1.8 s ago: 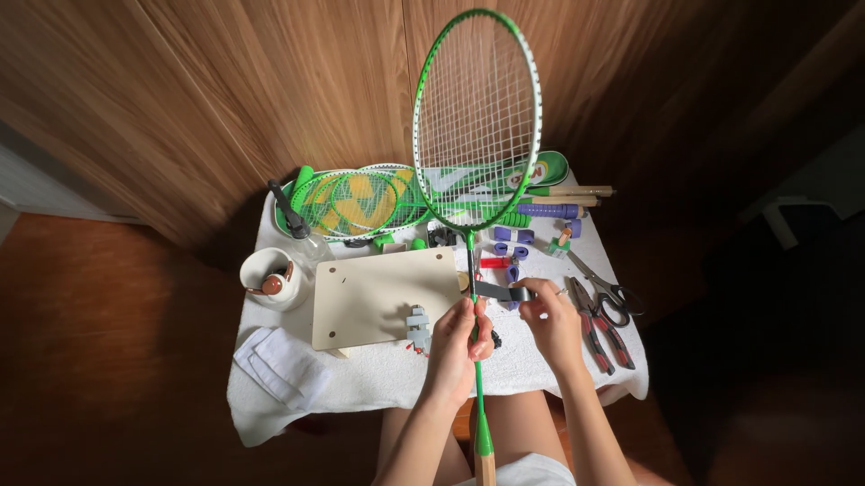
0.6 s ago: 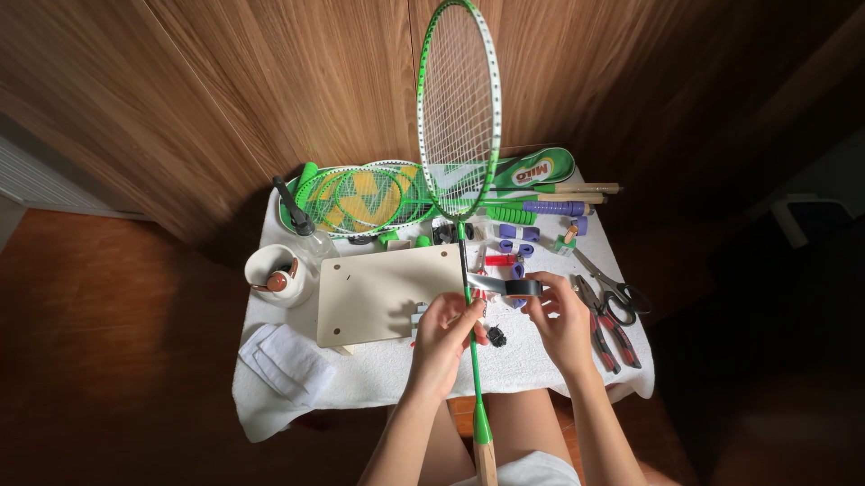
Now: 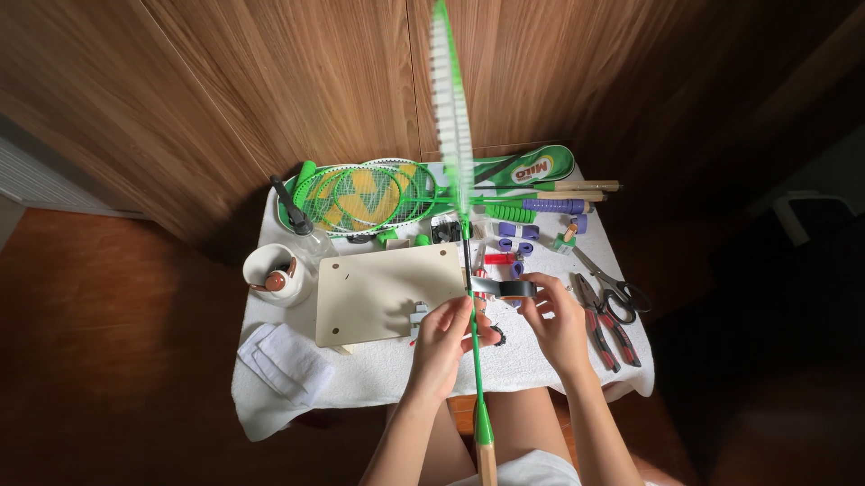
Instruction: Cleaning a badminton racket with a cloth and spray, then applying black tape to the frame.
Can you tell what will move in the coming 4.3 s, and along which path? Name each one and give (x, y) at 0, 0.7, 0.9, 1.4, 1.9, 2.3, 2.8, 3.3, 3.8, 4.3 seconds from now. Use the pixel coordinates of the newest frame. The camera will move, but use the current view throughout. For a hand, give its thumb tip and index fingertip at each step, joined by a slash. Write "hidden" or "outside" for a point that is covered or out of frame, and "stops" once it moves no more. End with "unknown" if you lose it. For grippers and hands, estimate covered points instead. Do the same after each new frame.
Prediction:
roll of black tape: (518, 288) (514, 288) (514, 297) (542, 296) (528, 295) (526, 296) (523, 298) (532, 307) (537, 307) (527, 309)
left hand: (466, 302)/(483, 307) (477, 307)/(488, 310) (480, 311)/(492, 316) (489, 317)/(491, 314) (480, 310)/(490, 309) (488, 318)/(492, 314) (491, 321)/(488, 319) (489, 323)/(491, 329) (481, 317)/(492, 321) (478, 323)/(482, 327)
right hand: (522, 298)/(529, 278) (521, 301)/(518, 273) (525, 307)/(516, 283) (542, 302)/(545, 285) (532, 302)/(535, 283) (529, 304)/(533, 285) (526, 306)/(527, 287) (529, 320)/(529, 299) (534, 312)/(538, 299) (530, 315)/(531, 294)

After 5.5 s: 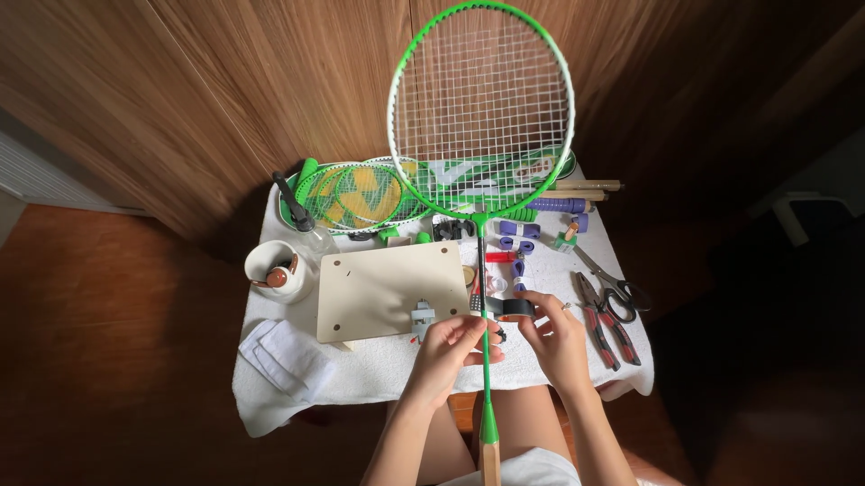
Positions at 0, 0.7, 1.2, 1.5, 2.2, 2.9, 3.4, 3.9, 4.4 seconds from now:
green and white badminton racket with bare wooden handle: (481, 225) (480, 226) (460, 223) (461, 224) (468, 222) (471, 227) (471, 228) (474, 225) (458, 189)
roll of black tape: (518, 308) (525, 314) (532, 312) (527, 313) (524, 314) (519, 320) (512, 318) (546, 308) (533, 297)
left hand: (481, 323)/(495, 329) (491, 330)/(493, 332) (470, 322)/(482, 324) (475, 323)/(485, 323) (475, 324)/(489, 324) (480, 332)/(486, 335) (475, 328)/(487, 339) (488, 342)/(485, 340) (464, 312)/(475, 314)
right hand: (519, 316)/(520, 294) (521, 323)/(522, 307) (536, 319)/(539, 304) (531, 320)/(532, 302) (527, 322)/(529, 303) (520, 327)/(522, 309) (511, 326)/(512, 311) (550, 309)/(556, 295) (534, 304)/(536, 285)

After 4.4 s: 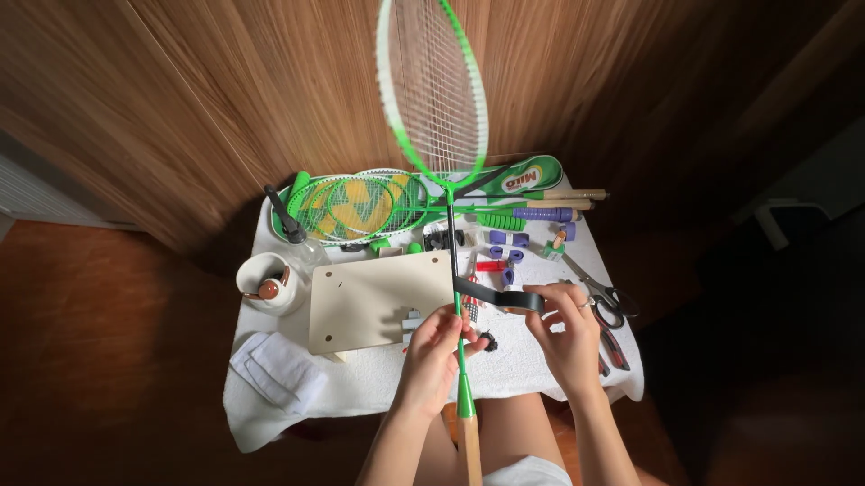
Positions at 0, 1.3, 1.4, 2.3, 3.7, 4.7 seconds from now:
green and white badminton racket with bare wooden handle: (450, 196) (454, 226) (452, 224) (442, 224) (442, 219) (459, 175)
roll of black tape: (526, 301) (507, 317) (505, 318) (518, 319) (518, 318) (520, 306)
left hand: (458, 317)/(468, 319) (461, 330)/(470, 331) (468, 334)/(468, 332) (454, 327)/(464, 327) (464, 324)/(479, 331) (469, 317)/(485, 318)
right hand: (526, 309)/(529, 289) (512, 325)/(513, 300) (513, 325)/(513, 301) (523, 321)/(520, 311) (518, 326)/(514, 305) (521, 317)/(520, 295)

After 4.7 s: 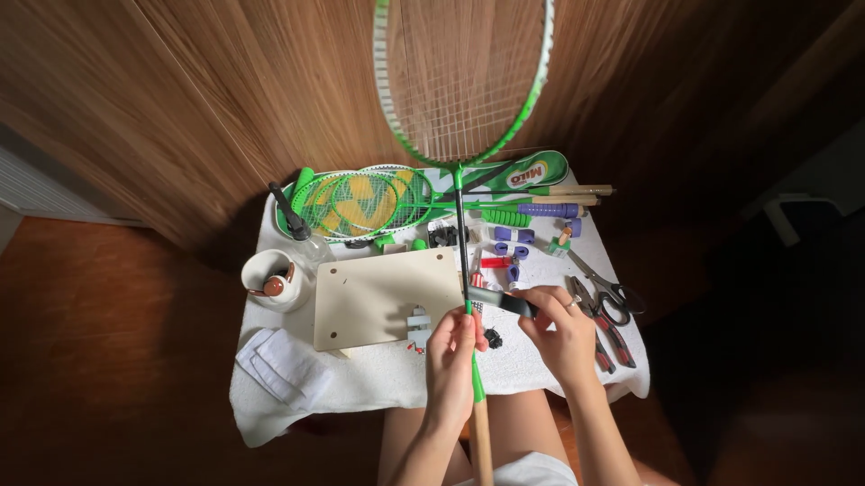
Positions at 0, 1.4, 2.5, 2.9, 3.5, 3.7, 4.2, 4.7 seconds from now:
green and white badminton racket with bare wooden handle: (458, 177) (462, 197) (474, 204) (478, 172) (460, 153) (440, 169) (430, 210) (443, 215)
roll of black tape: (520, 306) (525, 323) (519, 328) (515, 306) (532, 299) (541, 304) (545, 327) (552, 351)
left hand: (469, 317)/(485, 318) (476, 336)/(490, 334) (496, 348)/(500, 343) (485, 316)/(495, 320) (464, 301)/(480, 308) (454, 307)/(469, 312) (457, 330)/(454, 349) (465, 360)/(471, 361)
right hand: (521, 318)/(520, 296) (527, 332)/(523, 309) (522, 339)/(518, 315) (513, 317)/(515, 296) (525, 301)/(530, 294) (537, 307)/(541, 296) (541, 334)/(539, 315) (552, 359)/(550, 336)

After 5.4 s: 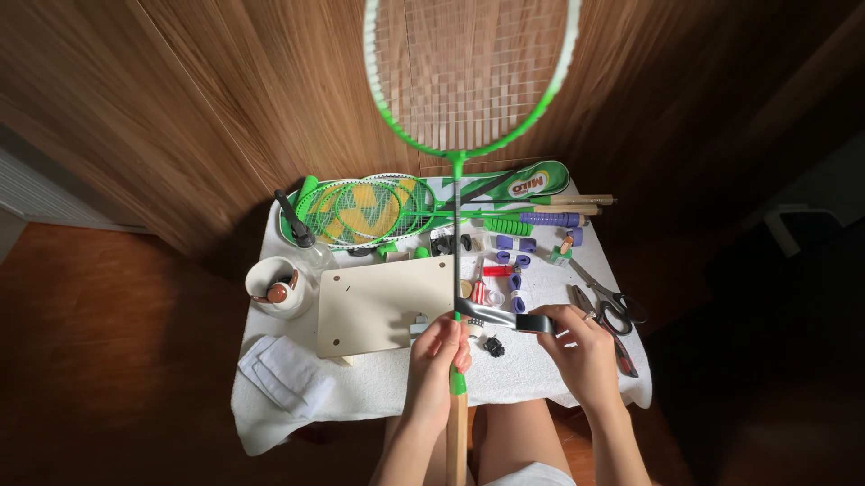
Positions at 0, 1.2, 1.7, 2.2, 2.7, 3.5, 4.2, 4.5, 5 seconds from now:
green and white badminton racket with bare wooden handle: (458, 167) (466, 156) (458, 162) (451, 163) (454, 173) (477, 223) (481, 110) (542, 128) (483, 128)
roll of black tape: (535, 324) (540, 320) (532, 324) (532, 324) (542, 326) (556, 361) (540, 297) (549, 300) (537, 309)
left hand: (456, 322)/(470, 324) (453, 306)/(471, 303) (457, 296)/(467, 294) (454, 300)/(479, 296) (469, 307)/(479, 295) (504, 449)/(488, 404) (482, 359)/(491, 346) (473, 370)/(503, 360) (477, 362)/(479, 334)
right hand: (538, 330)/(537, 312) (541, 328)/(541, 307) (536, 334)/(535, 311) (536, 333)/(535, 313) (539, 334)/(538, 312) (554, 369)/(544, 347) (544, 306)/(545, 283) (548, 308)/(552, 286) (537, 315)/(539, 295)

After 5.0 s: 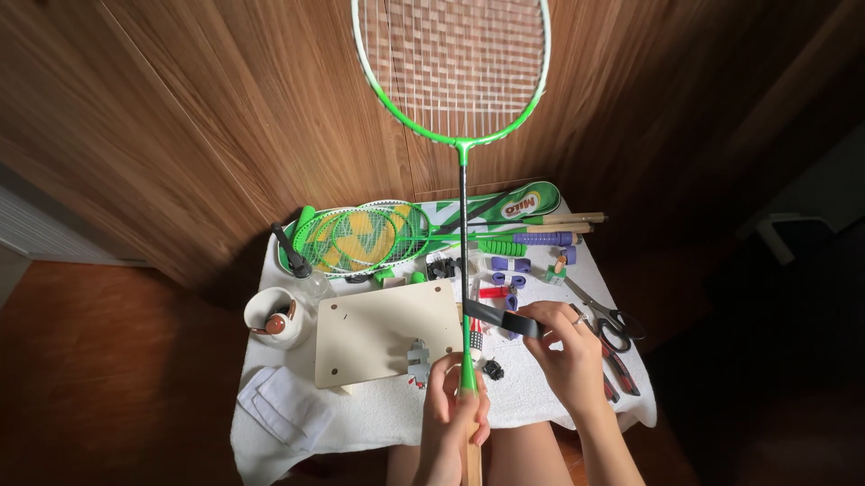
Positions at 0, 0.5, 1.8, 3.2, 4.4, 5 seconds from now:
green and white badminton racket with bare wooden handle: (464, 154) (479, 153) (496, 147) (546, 210) (462, 149) (426, 159)
roll of black tape: (523, 325) (523, 325) (508, 318) (462, 322) (485, 316) (487, 321)
left hand: (466, 381)/(469, 353) (470, 372)/(486, 364) (460, 356)/(492, 363) (415, 400)/(396, 381) (472, 412)/(465, 376) (466, 408)/(476, 366)
right hand: (524, 331)/(524, 312) (525, 333)/(524, 311) (508, 326)/(509, 307) (483, 337)/(485, 299) (484, 329)/(486, 308) (490, 332)/(492, 311)

